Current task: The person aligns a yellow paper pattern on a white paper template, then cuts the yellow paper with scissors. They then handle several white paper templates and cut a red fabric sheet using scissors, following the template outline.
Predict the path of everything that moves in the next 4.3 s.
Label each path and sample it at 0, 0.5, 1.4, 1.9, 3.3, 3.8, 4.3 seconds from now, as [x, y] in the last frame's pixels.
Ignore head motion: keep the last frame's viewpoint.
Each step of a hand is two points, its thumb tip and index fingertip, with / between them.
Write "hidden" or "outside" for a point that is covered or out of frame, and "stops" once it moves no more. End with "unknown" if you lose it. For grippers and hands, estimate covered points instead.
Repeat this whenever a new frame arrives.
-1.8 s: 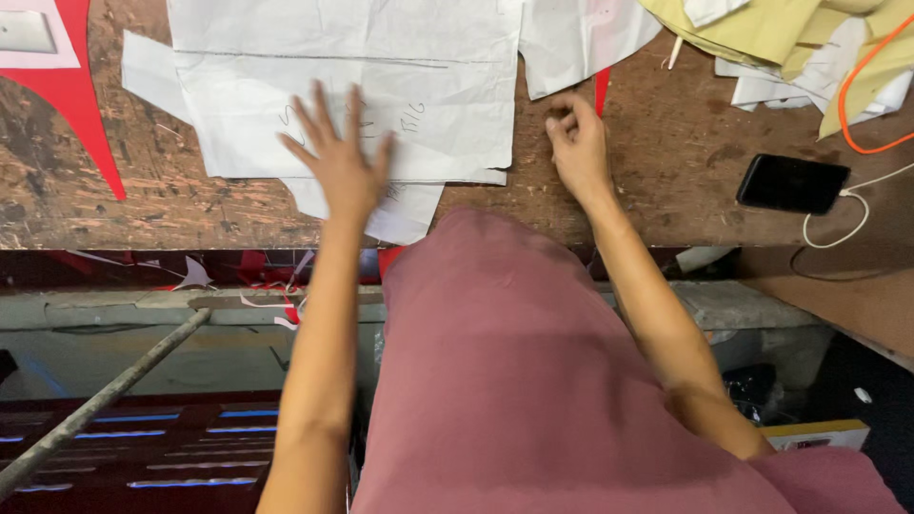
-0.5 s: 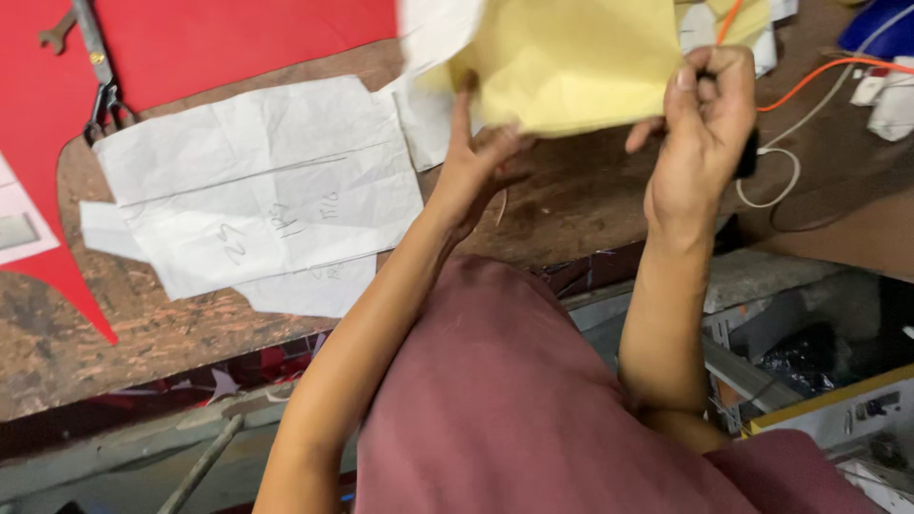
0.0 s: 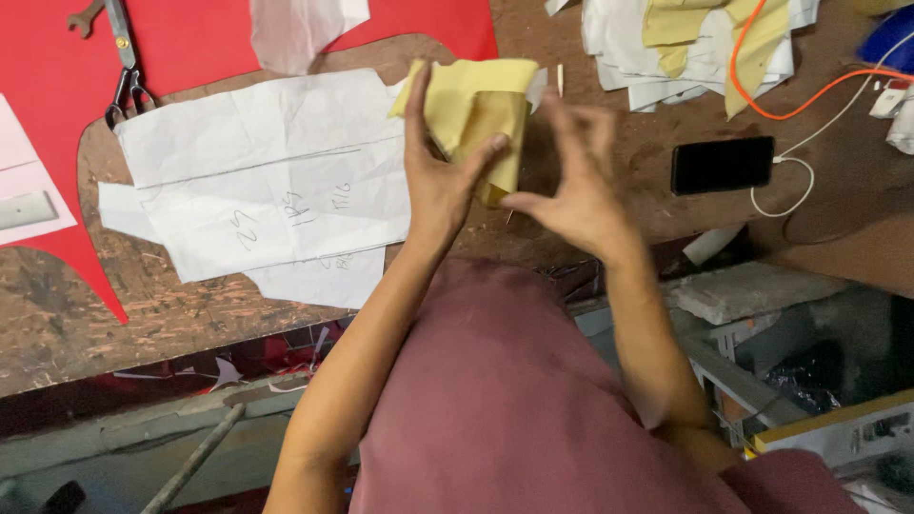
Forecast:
wide yellow paper pattern: [476, 114] [394, 172] [275, 210] [291, 181] [251, 194] stops
white paper template with curved tail: [454, 97] [454, 97] [454, 97] [454, 97] [407, 138] [430, 149] [390, 193]
left hand: [495, 138]/[429, 74] [279, 197]/[246, 184] [306, 231]/[275, 208] [293, 237]/[254, 204] [427, 158]/[443, 140] [322, 172]/[301, 154] [338, 192]/[317, 176]
right hand: [511, 210]/[549, 99] [566, 153]/[570, 125] [370, 190]/[377, 128] [422, 153]/[426, 140] [459, 164]/[461, 150] [478, 164]/[480, 161] [411, 179]/[407, 164]

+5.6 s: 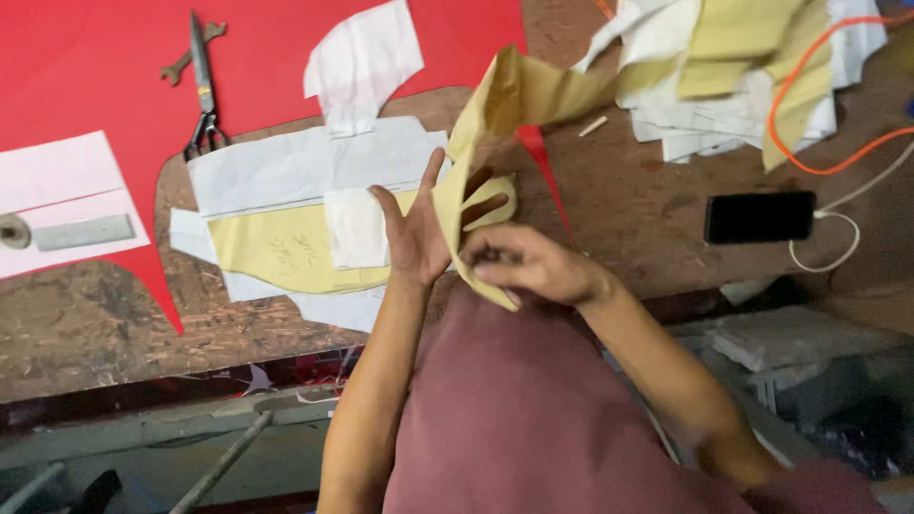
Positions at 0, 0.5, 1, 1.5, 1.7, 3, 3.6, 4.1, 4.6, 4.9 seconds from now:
wide yellow paper pattern: [286, 246] [286, 246] [286, 246] [286, 246] [286, 246] [286, 246] [286, 246] [304, 241] [341, 225] [358, 236]
narrow yellow paper pattern: [493, 121] [404, 201] [357, 242] [350, 247] [353, 246] [347, 238] [370, 231] [346, 213] [320, 192] [320, 192]
left hand: [368, 193]/[444, 150] [320, 169]/[263, 127] [246, 268]/[210, 257] [317, 260]/[284, 244] [339, 252]/[310, 230] [218, 247]/[186, 237] [372, 233]/[329, 208] unknown
right hand: [478, 275]/[467, 268] [584, 270]/[567, 268] [513, 191]/[511, 181] [395, 270]/[366, 233] [396, 268]/[369, 232] [396, 240]/[391, 187] [426, 185]/[418, 160] [436, 245]/[428, 219] [483, 218]/[486, 191] [524, 210]/[512, 167]

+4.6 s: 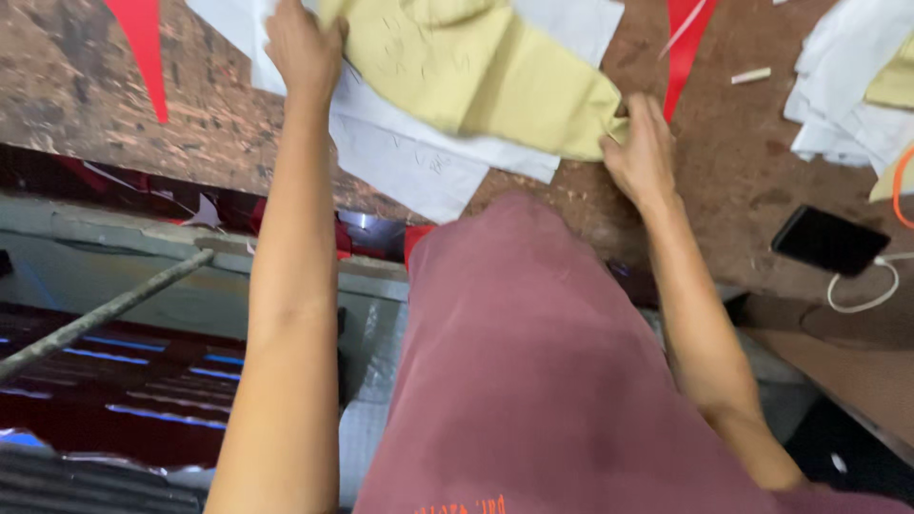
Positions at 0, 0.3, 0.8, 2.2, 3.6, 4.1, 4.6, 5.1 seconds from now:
wide yellow paper pattern: [464, 71] [489, 95] [500, 110] [511, 117] [487, 132] [470, 145] [481, 133] [550, 71]
left hand: [344, 10]/outside [344, 38]/[329, 26] [381, 159]/[360, 139] [411, 189]/[385, 145] [405, 188]/[374, 145] [406, 186]/[376, 144] [410, 142]/[381, 101] [457, 123]/[443, 94]
right hand: [602, 138]/[623, 108] [663, 148]/[677, 91] [751, 70]/[752, 31] [436, 181]/[407, 132] [433, 187]/[407, 143] [444, 238]/[425, 192] [571, 118]/[598, 85] [551, 165]/[549, 143]

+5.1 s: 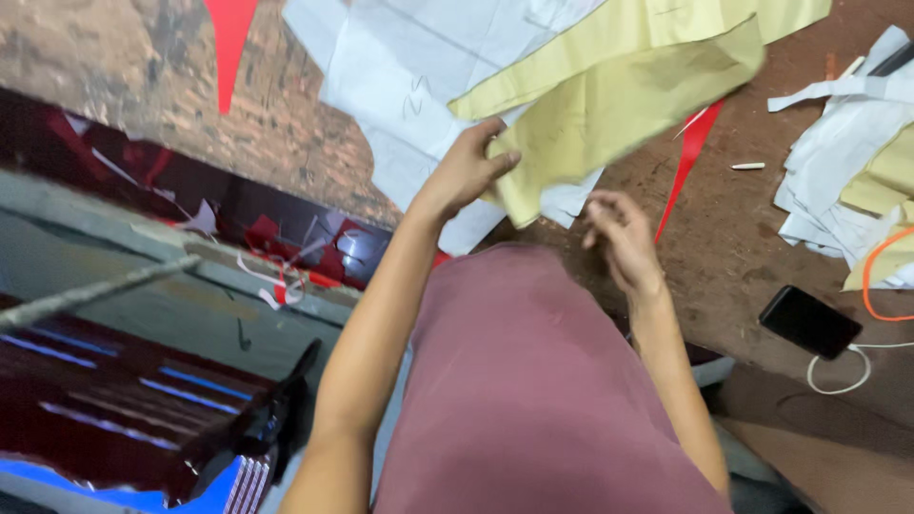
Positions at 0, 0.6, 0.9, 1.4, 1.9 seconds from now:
wide yellow paper pattern: [614, 117] [525, 124] [560, 164] [589, 190] [593, 175]
left hand: [510, 155]/[499, 130] [523, 190]/[538, 183] [554, 246]/[551, 246] [582, 221]/[599, 181] [565, 206]/[580, 152]
right hand: [588, 207]/[586, 190] [569, 188]/[570, 162] [619, 209]/[639, 200] [650, 236]/[672, 226] [708, 219]/[720, 207]

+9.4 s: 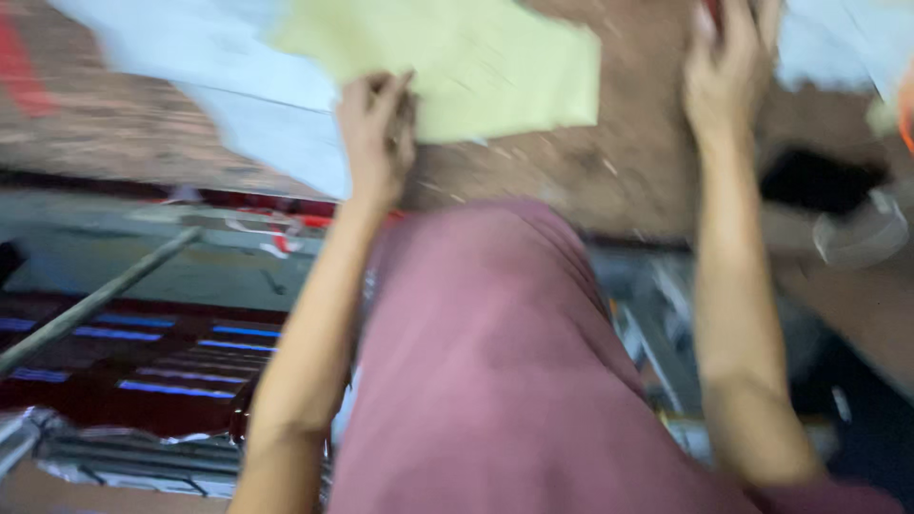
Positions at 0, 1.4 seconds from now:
wide yellow paper pattern: [457, 69] [400, 62]
red fabric sheet: [17, 71] outside
left hand: [409, 100]/[405, 70] outside
right hand: [703, 23]/outside [528, 110]/[524, 77]

